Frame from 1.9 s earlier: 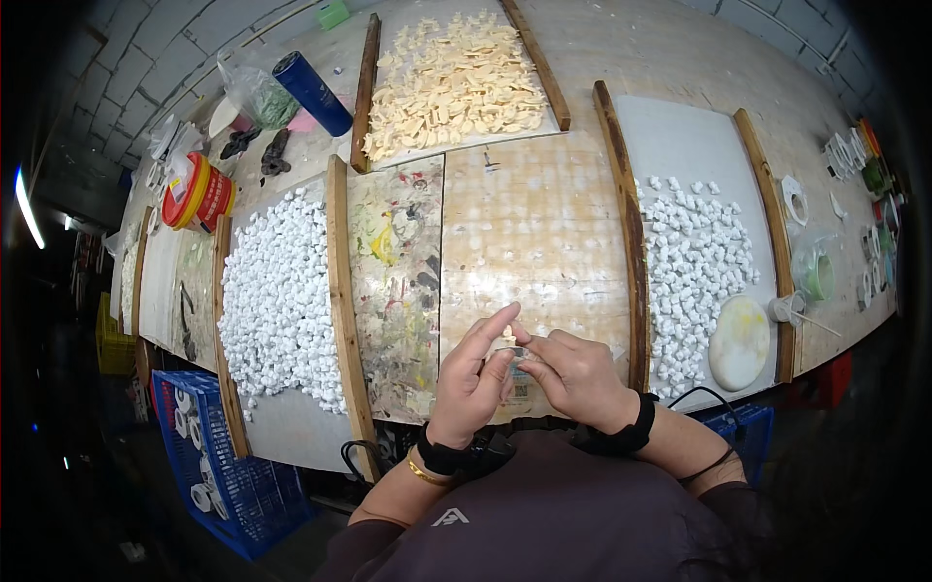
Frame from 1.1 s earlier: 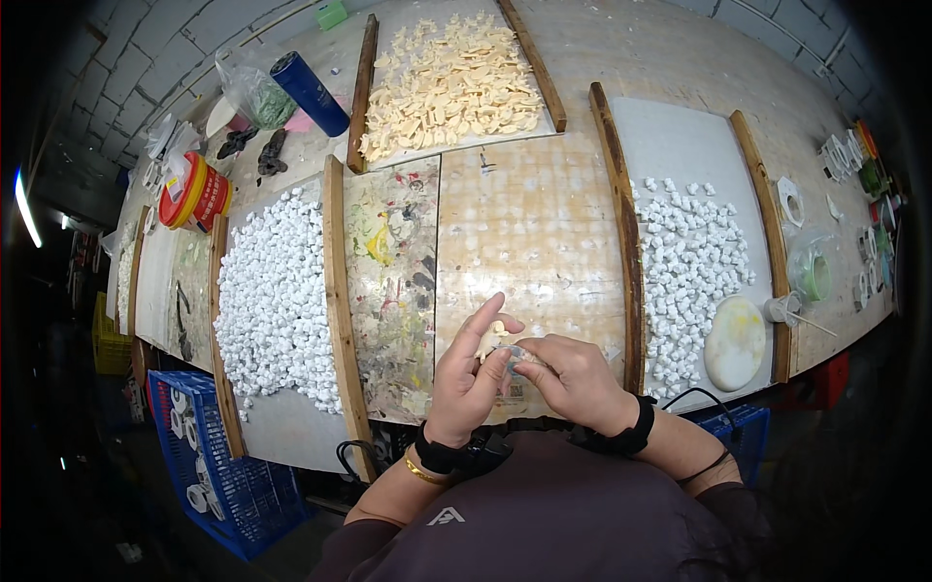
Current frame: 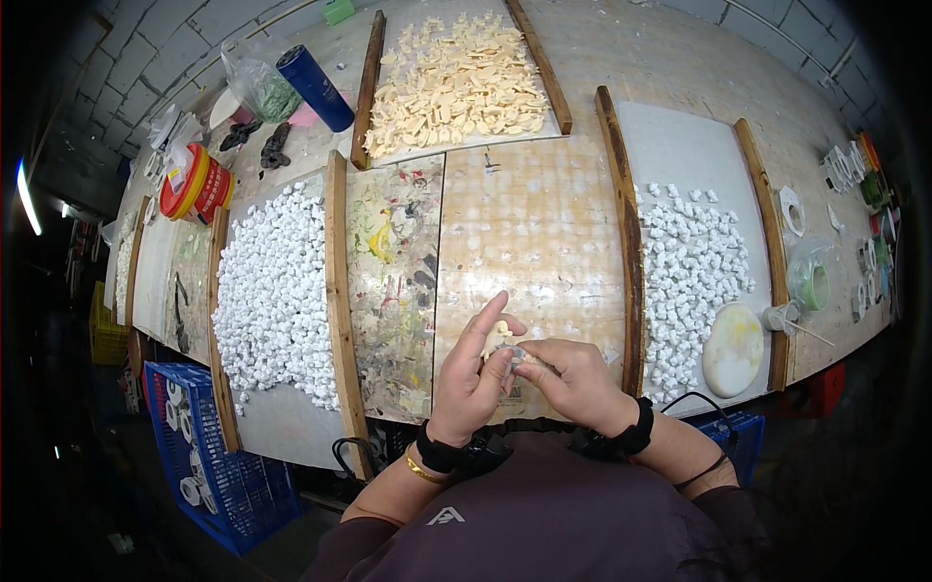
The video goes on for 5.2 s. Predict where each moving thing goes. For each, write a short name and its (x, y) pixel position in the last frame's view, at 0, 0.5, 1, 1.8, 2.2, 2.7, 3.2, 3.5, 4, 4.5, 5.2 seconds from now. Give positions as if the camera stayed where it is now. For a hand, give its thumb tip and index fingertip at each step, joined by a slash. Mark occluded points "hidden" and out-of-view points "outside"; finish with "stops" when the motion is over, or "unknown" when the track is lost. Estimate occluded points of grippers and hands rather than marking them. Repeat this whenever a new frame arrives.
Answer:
left hand: (511, 351)/(500, 298) (509, 349)/(494, 297) (511, 350)/(498, 295) (512, 350)/(489, 292) (507, 347)/(484, 289) (507, 346)/(484, 290) (508, 344)/(482, 289) (506, 344)/(481, 289) (507, 345)/(488, 291) stops

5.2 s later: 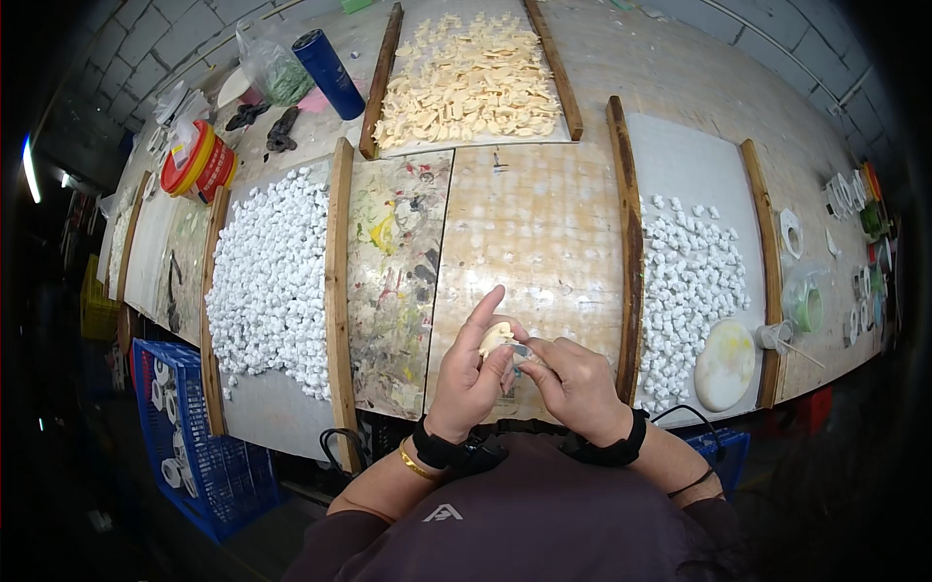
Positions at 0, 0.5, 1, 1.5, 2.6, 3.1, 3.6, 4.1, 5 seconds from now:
small cream animal figurine: (495, 338) (495, 337) (496, 339) (496, 337) (501, 331) (492, 329) (478, 322) stops
small metal trimming knife: (523, 351) (523, 353) (524, 351) (523, 351) (524, 346) (526, 337) (525, 336) (506, 339) (514, 335)
left hand: (511, 348)/(497, 292) (513, 348)/(493, 291) (512, 348)/(494, 291) (511, 349)/(497, 292) (510, 343)/(508, 301) (504, 335)/(506, 303) (489, 346)/(483, 292) (492, 345)/(488, 294) (484, 336)/(486, 302)
right hand: (528, 365)/(529, 347) (527, 366)/(528, 348) (527, 366)/(528, 348) (527, 367)/(528, 348) (525, 360)/(526, 339) (527, 357)/(526, 329) (530, 356)/(528, 336) (519, 355)/(511, 339) (534, 349)/(521, 330)

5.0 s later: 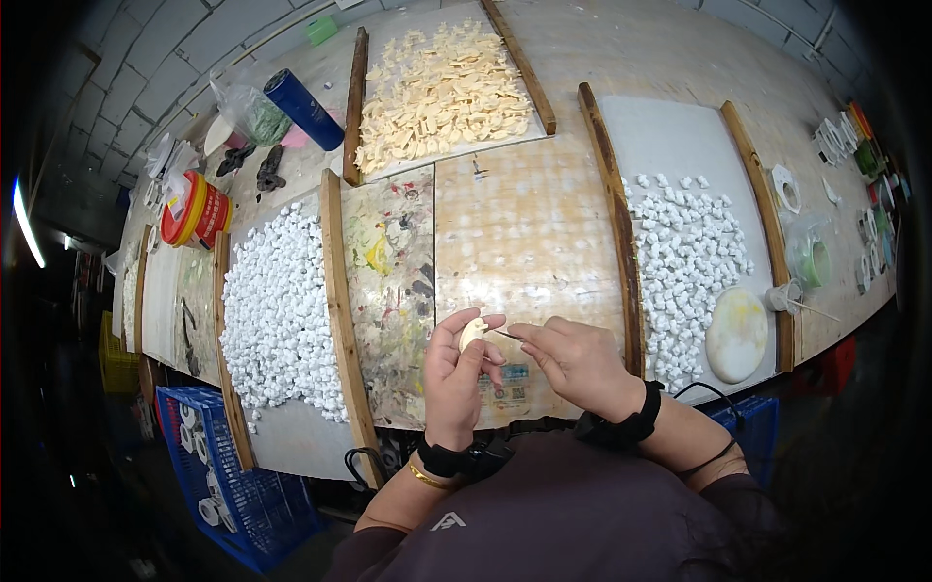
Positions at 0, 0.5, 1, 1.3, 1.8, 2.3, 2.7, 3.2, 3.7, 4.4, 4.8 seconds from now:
small cream animal figurine: (472, 333) (483, 337) (488, 338) (484, 338) (489, 340) (488, 341) (483, 336) (479, 334) (486, 333) stops
left hand: (480, 341)/(478, 308) (491, 345)/(491, 314) (495, 348)/(497, 317) (493, 347)/(495, 318) (496, 349)/(499, 320) (494, 348)/(497, 322) (492, 346)/(493, 319) (483, 339)/(483, 309) (487, 349)/(489, 309) (493, 352)/(493, 310) (498, 352)/(496, 309)
right hand: (531, 348)/(516, 331) (546, 327)/(526, 313) (555, 327)/(526, 315) (548, 337)/(522, 317) (542, 335)/(527, 322) (542, 335)/(526, 323) (541, 335)/(522, 322) (524, 357)/(520, 341) (528, 350)/(524, 334) (526, 350)/(524, 345) (530, 349)/(528, 342)

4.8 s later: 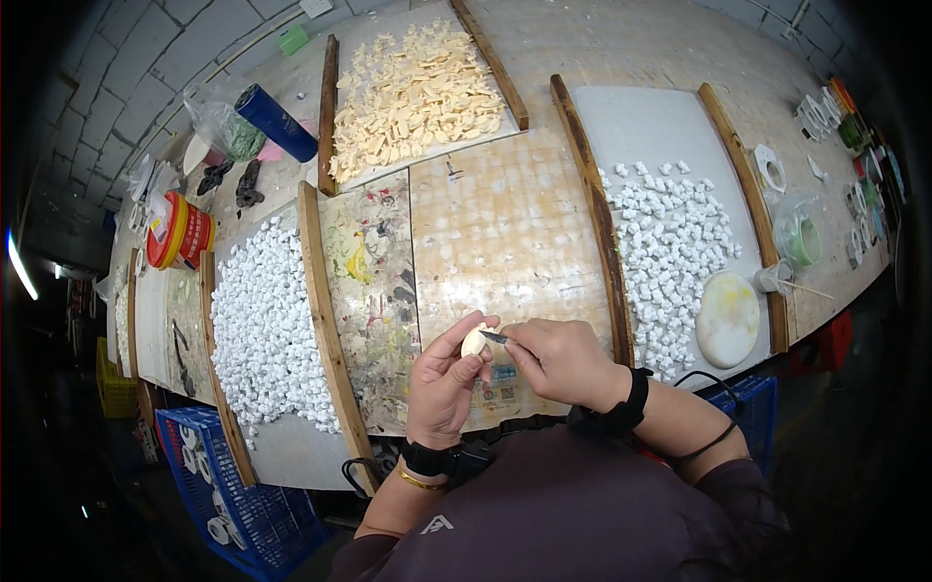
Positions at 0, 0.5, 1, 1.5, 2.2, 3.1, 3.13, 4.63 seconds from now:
small metal trimming knife: (498, 338) (492, 356) (497, 344) (520, 335) (502, 353) (498, 354) stops
left hand: (480, 355)/(476, 312) (484, 359)/(482, 317) (483, 361)/(469, 309) (473, 355)/(455, 310) (494, 366)/(473, 315) (479, 357)/(465, 315) stops
right hand: (513, 350)/(511, 343) (508, 364)/(509, 362) (519, 355)/(499, 335) (535, 349)/(520, 324) (507, 365)/(504, 350) (507, 366)/(494, 343) (507, 367)/(494, 343) (504, 365)/(486, 336)

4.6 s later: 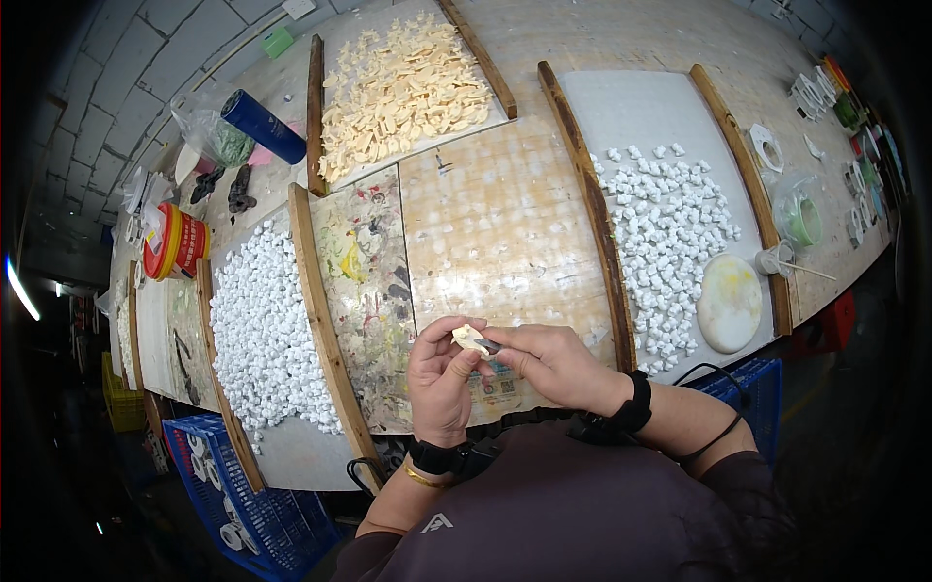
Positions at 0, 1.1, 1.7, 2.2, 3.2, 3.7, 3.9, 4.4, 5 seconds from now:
left hand: (476, 351)/(460, 317) (472, 354)/(458, 321) (473, 347)/(461, 315) (473, 348)/(460, 312) (470, 343)/(462, 306) (469, 349)/(470, 307) (468, 350)/(469, 309) (451, 345)/(446, 306) (459, 340)/(459, 303)
right hand: (501, 360)/(482, 331) (498, 360)/(480, 341) (497, 355)/(481, 337) (499, 355)/(483, 334) (502, 348)/(483, 335) (504, 344)/(498, 333) (502, 347)/(494, 333) (492, 347)/(488, 332) (501, 338)/(504, 328)

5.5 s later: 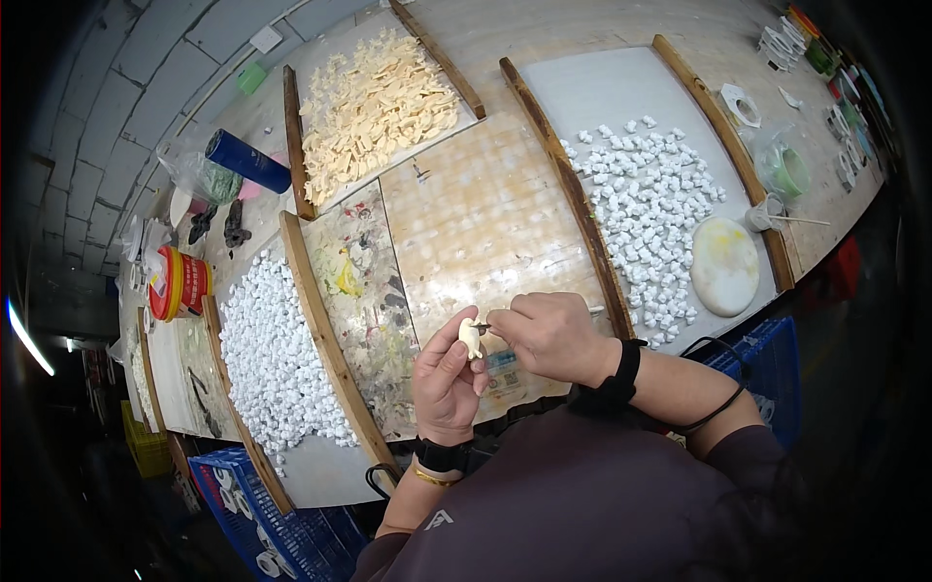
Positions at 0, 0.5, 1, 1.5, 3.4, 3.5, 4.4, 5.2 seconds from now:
small cream animal figurine: (470, 336) (469, 336) (467, 336) (470, 337) (473, 334) (471, 334) (369, 254) (344, 214)
small metal trimming knife: (484, 327) (483, 331) (485, 331) (483, 330) (486, 333) (484, 336) (519, 297) (516, 285)
left hand: (460, 343)/(468, 309) (461, 342)/(467, 309) (460, 343)/(464, 308) (461, 345)/(468, 311) (463, 341)/(467, 307) (464, 340)/(468, 306) (373, 262)/(366, 237) (347, 229)/(334, 208)
right hand: (508, 334)/(503, 326) (499, 337)/(501, 333) (499, 339)/(501, 334) (506, 335)/(505, 330) (496, 343)/(500, 340) (495, 346)/(500, 342) (521, 310)/(515, 312) (518, 296)/(513, 301)

